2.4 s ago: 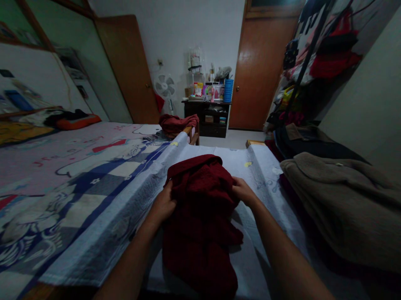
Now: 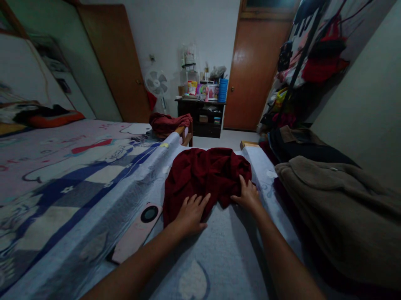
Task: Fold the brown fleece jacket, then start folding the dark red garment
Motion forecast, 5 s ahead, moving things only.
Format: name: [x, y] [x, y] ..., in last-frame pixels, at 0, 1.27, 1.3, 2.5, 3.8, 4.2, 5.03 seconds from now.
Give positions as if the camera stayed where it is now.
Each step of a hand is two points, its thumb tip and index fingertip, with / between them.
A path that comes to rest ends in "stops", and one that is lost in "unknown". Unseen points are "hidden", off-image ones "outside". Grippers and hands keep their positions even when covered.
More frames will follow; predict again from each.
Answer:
dark red garment: [206, 177] [213, 176] [213, 176] [212, 178] [211, 182] [207, 190] [208, 193]
left hand: [206, 224]/[210, 195] [188, 181]/[186, 167] [190, 184]/[188, 168] [186, 197]/[191, 196] [197, 213]/[199, 211] [216, 251]/[221, 234] [208, 252]/[213, 250]
right hand: [234, 194]/[241, 176] [238, 192]/[234, 174] [238, 194]/[233, 175] [265, 182]/[260, 179] [231, 215]/[226, 206] [234, 216]/[229, 208] [220, 235]/[211, 231]

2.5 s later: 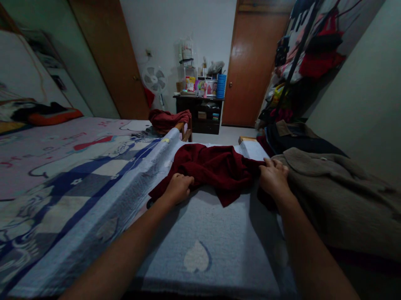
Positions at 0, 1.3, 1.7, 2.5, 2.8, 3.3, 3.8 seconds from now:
dark red garment: [212, 170] [210, 174] [207, 181] [208, 183] stops
left hand: [187, 188]/[192, 186] [198, 201]/[200, 200] [216, 233]/[220, 219] [209, 235]/[214, 232] [206, 232]/[209, 216] [208, 232]/[211, 228] [207, 230]/[211, 228]
right hand: [261, 172]/[256, 170] [230, 203]/[225, 196] [232, 204]/[228, 196] [219, 221]/[212, 217] [216, 222]/[211, 223] [236, 221]/[226, 205] [235, 214]/[227, 215]

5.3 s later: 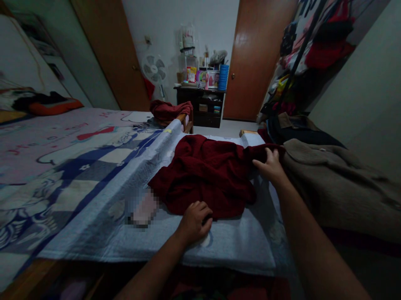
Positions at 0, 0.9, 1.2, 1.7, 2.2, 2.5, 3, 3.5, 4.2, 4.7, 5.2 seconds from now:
dark red garment: [208, 175] [207, 175] [206, 175] [208, 173] [206, 175] [206, 173] [205, 174] [209, 176] [213, 182] stops
left hand: [210, 219]/[213, 216] [215, 209]/[211, 211] [215, 209]/[216, 205] [214, 208]/[218, 203] [214, 208]/[217, 208] [218, 222]/[216, 214] [211, 217]/[214, 218] [209, 219]/[213, 219] [207, 229]/[209, 231] [206, 234]/[209, 231] [162, 200]/[168, 187]

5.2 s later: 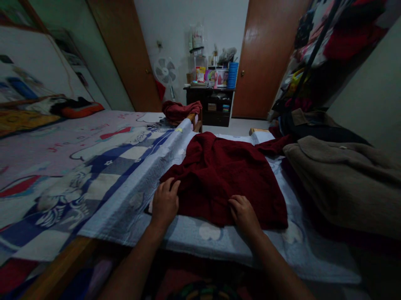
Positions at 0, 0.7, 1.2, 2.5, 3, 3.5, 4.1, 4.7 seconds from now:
left hand: [175, 194]/[180, 182] [164, 208]/[172, 203] [220, 227]/[225, 219] [214, 221]/[219, 219] [214, 226]/[217, 224] [187, 174]/[189, 164] [172, 145]/[171, 140] [193, 161]/[193, 159]
right hand: [231, 205]/[226, 202] [244, 216]/[238, 212] [274, 212]/[272, 201] [251, 224]/[245, 216] [254, 223]/[252, 229] [225, 181]/[227, 170] [223, 185]/[225, 176] [224, 185]/[225, 176]

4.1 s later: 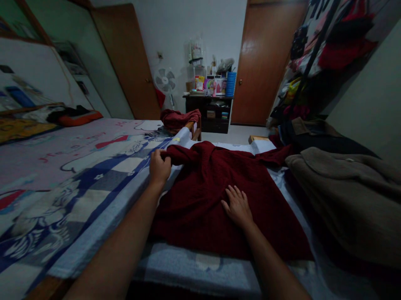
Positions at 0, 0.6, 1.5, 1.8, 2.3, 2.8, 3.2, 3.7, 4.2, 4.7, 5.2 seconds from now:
left hand: [169, 158]/[168, 153] [190, 174]/[191, 171] [181, 164]/[179, 156] [209, 179]/[212, 167] [202, 187]/[201, 177] [193, 180]/[194, 181] [214, 199]/[214, 187] [216, 200]/[211, 185] [182, 191]/[184, 181] [190, 197]/[183, 180] [218, 176]/[221, 173]
right hand: [223, 201]/[225, 190] [224, 201]/[225, 190] [223, 201]/[225, 190] [225, 200]/[225, 190] [235, 198]/[233, 190] [228, 198]/[231, 188] [224, 198]/[228, 187] [227, 197]/[235, 187] [227, 198]/[235, 187] [227, 197]/[234, 188] [230, 172]/[229, 166]

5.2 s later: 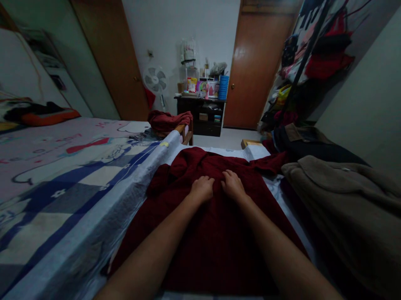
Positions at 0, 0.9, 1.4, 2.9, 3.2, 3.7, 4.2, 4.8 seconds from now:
dark red garment: [212, 212] [212, 198] [212, 196] stops
left hand: [211, 187]/[214, 183] [211, 173]/[210, 174] [198, 167]/[198, 157] [196, 173]/[199, 172] [197, 172]/[199, 172] [197, 171]/[199, 170] [197, 171]/[199, 170] [195, 153]/[198, 152]
right hand: [224, 182]/[223, 175] [228, 156]/[228, 159] [231, 161]/[228, 159] [231, 159]/[232, 147] [233, 162]/[231, 162] [241, 152]/[239, 156] [239, 154]/[238, 154] [241, 153]/[237, 151]

